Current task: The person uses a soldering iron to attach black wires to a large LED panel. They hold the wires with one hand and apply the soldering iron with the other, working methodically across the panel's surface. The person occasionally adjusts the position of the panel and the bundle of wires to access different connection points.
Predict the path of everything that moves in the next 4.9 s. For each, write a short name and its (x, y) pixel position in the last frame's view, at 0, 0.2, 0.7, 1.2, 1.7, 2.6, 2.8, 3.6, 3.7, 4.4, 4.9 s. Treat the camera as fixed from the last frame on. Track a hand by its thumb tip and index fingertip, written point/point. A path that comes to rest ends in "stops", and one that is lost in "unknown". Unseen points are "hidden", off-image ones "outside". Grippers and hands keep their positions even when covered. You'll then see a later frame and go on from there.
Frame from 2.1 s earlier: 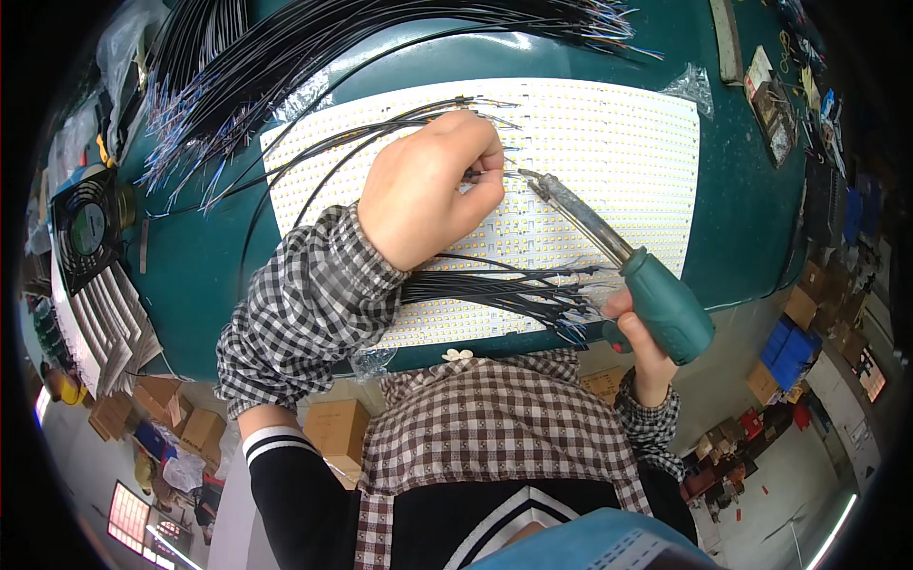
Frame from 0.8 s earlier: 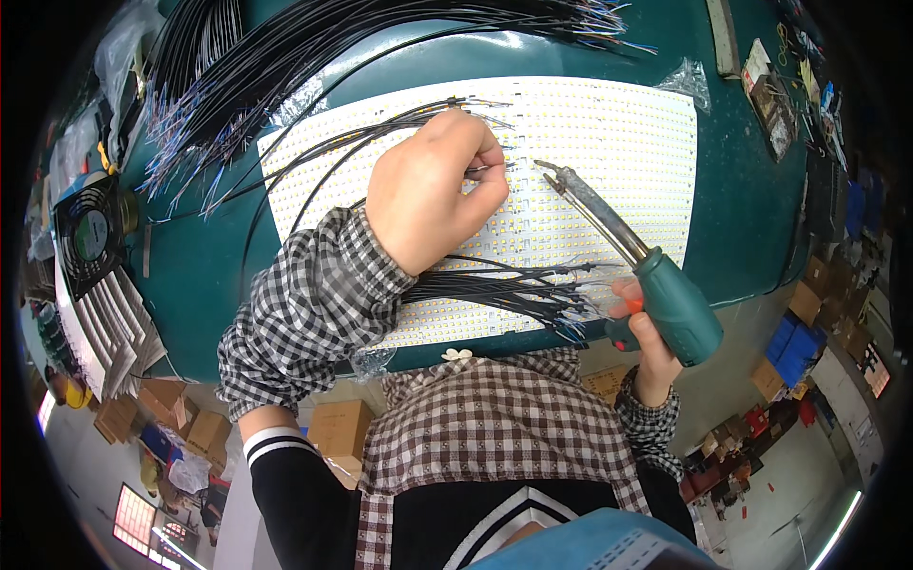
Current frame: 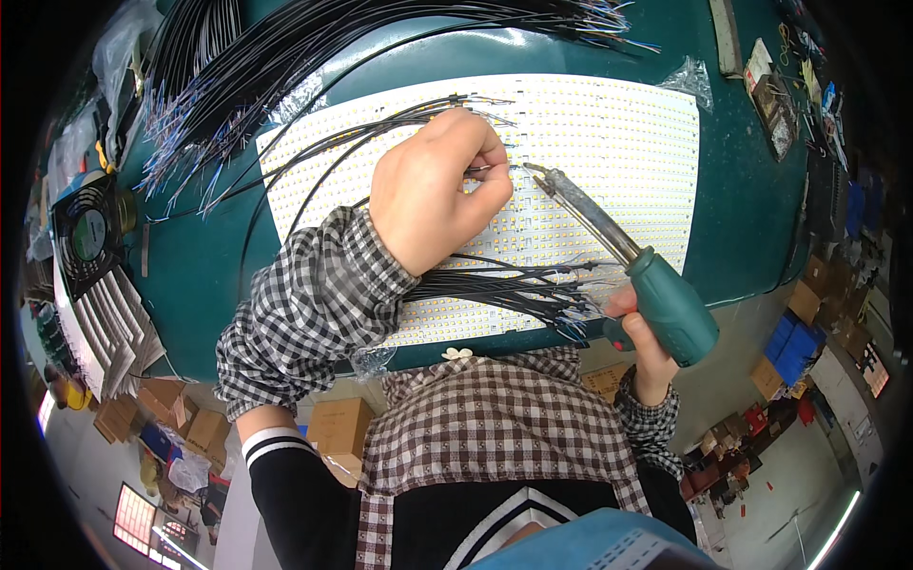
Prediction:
green-handled soldering iron: (645, 268) (645, 269) (642, 267) (649, 266) (680, 270) (689, 267) (687, 264) (649, 277) (647, 277) (646, 278) (635, 276)
black wire with stripped ends: (361, 201) (362, 200) (361, 200) (360, 199) (341, 196) stops
black wire with stripped ends: hidden hidden hidden hidden hidden (524, 207) (337, 235) (339, 209) stops
left hand: (495, 168)/(490, 162) (495, 168)/(489, 162) (495, 168)/(489, 162) (493, 168)/(488, 162) (504, 226)/(520, 204) (510, 206)/(506, 195) (495, 206)/(488, 199) (485, 188)/(482, 184) stops
right hand: (616, 315)/(635, 273) (608, 318)/(640, 261) (606, 316)/(637, 261) (624, 312)/(628, 285) (659, 312)/(651, 287) (669, 314)/(667, 272) (668, 311)/(666, 270) (634, 319)/(628, 287) (632, 318)/(626, 286) (630, 318)/(625, 289) (602, 325)/(633, 269)

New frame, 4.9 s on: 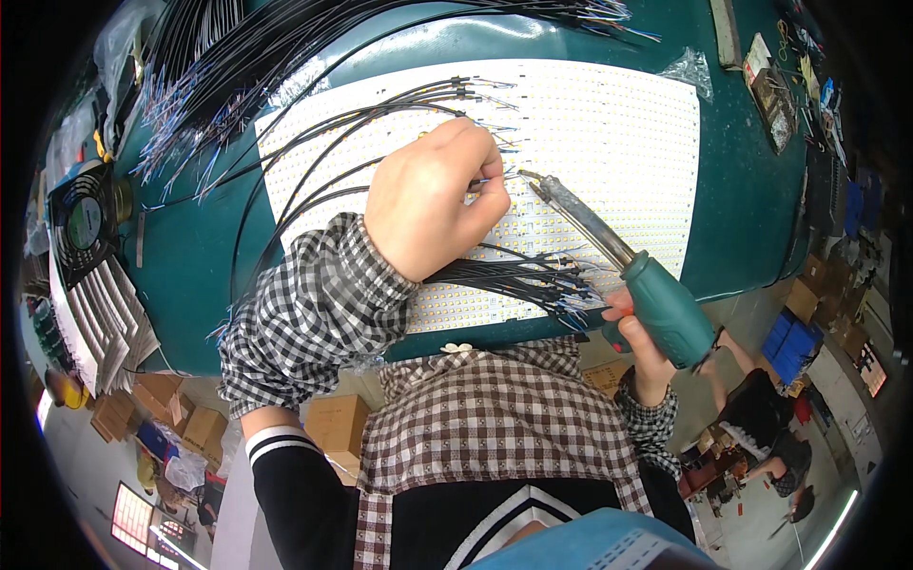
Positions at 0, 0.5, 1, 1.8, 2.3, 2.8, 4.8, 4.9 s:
green-handled soldering iron: (639, 271) (640, 272) (640, 271) (656, 272) (646, 272) (642, 271) (682, 267) (684, 264)
black wire with stripped ends: (337, 194) (336, 194) (336, 193) (348, 191) (349, 194) hidden (343, 176) (343, 176)
black wire with stripped ends: hidden hidden hidden hidden hidden hidden (532, 259) (340, 251)
right hand: (605, 321)/(637, 264) (604, 320)/(636, 264) (603, 320)/(635, 264) (638, 314)/(633, 280) (611, 320)/(643, 264) (606, 320)/(638, 263) (658, 311)/(656, 280) (660, 310)/(658, 278)

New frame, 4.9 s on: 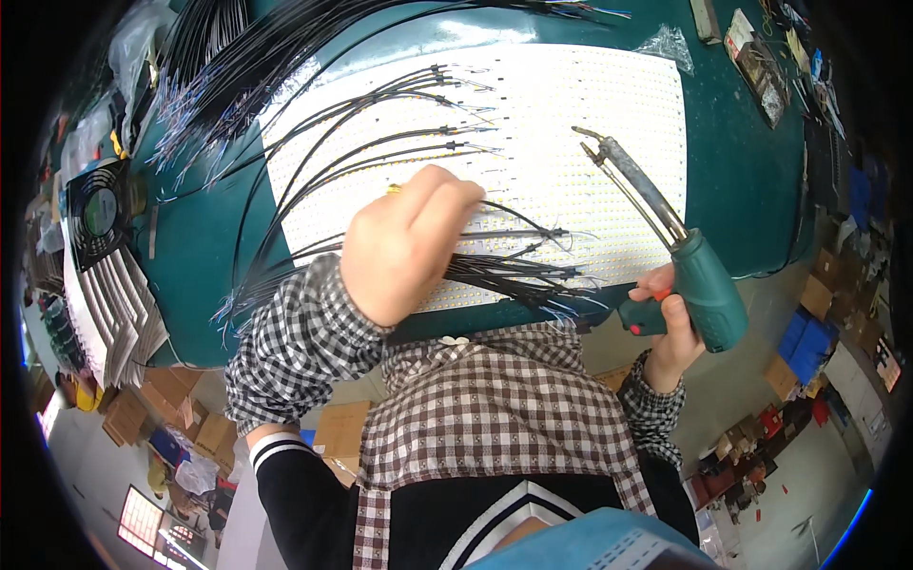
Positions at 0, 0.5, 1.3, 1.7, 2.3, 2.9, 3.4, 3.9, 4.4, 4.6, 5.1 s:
green-handled soldering iron: (688, 249) (686, 246) (685, 245) (684, 245) (682, 250) (664, 266) (635, 270) (631, 268) (642, 267) (649, 264) (654, 265)
black wire with stripped ends: (337, 238) (333, 225) (346, 223) (340, 224) (340, 228) (350, 209) (351, 209) (351, 208) (351, 207) (467, 178) (361, 208)
left hand: (473, 218)/(477, 208) (449, 202)/(459, 187) (493, 215)/(492, 207) (469, 202)/(477, 184) (490, 198)/(481, 190) (484, 175)/(476, 171) (481, 175)/(474, 169) (481, 175)/(474, 169) (479, 175)/(475, 169) (483, 186)/(487, 167) (493, 178)/(487, 170)
right hand: (665, 298)/(662, 266) (663, 295)/(663, 261) (667, 294)/(663, 257) (666, 294)/(659, 258) (663, 300)/(658, 262) (647, 309)/(639, 278) (602, 319)/(632, 264) (599, 316)/(629, 262) (606, 316)/(640, 260) (616, 310)/(647, 256) (638, 307)/(633, 275)

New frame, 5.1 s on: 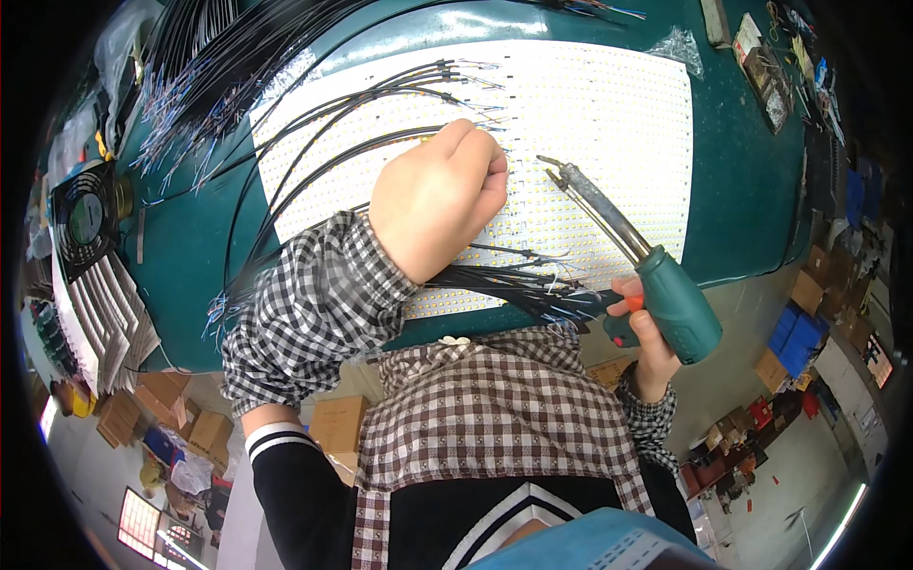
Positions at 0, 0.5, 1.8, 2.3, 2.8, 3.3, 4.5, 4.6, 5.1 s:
green-handled soldering iron: (653, 266) (635, 270) (657, 267) (679, 262) (678, 260) (675, 262) (660, 271) stops
black wire with stripped ends: (496, 248) (496, 248) (496, 248) (371, 218) (352, 206) (342, 224) (344, 220) stops
right hand: (637, 309)/(632, 276) (601, 318)/(632, 263) (640, 308)/(634, 287) (658, 310)/(649, 279) (652, 307)/(650, 274) (655, 311)/(647, 276) (641, 315)/(638, 276) stops

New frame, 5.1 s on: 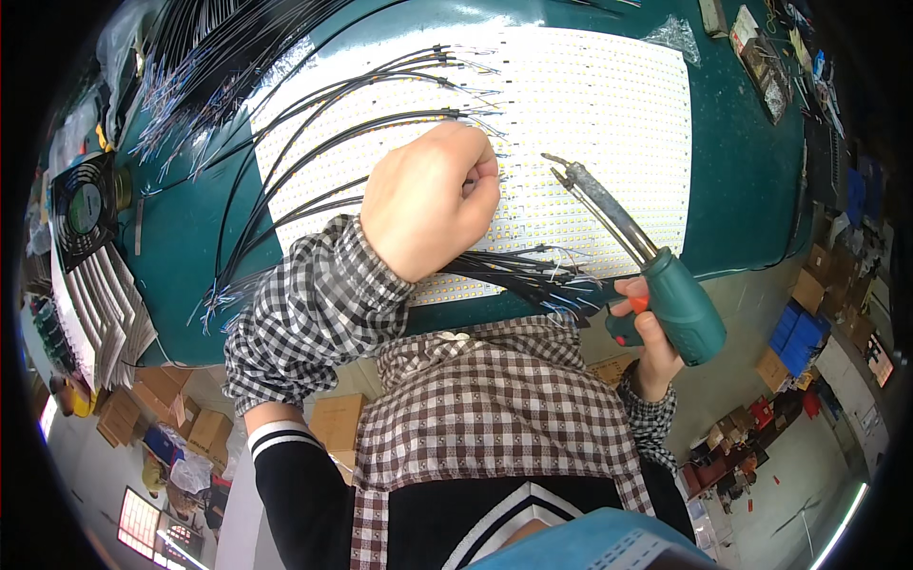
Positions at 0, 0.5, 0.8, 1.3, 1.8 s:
green-handled soldering iron: (659, 268) (637, 273) stops
right hand: (642, 311)/(635, 276) (603, 322)/(636, 264) stops

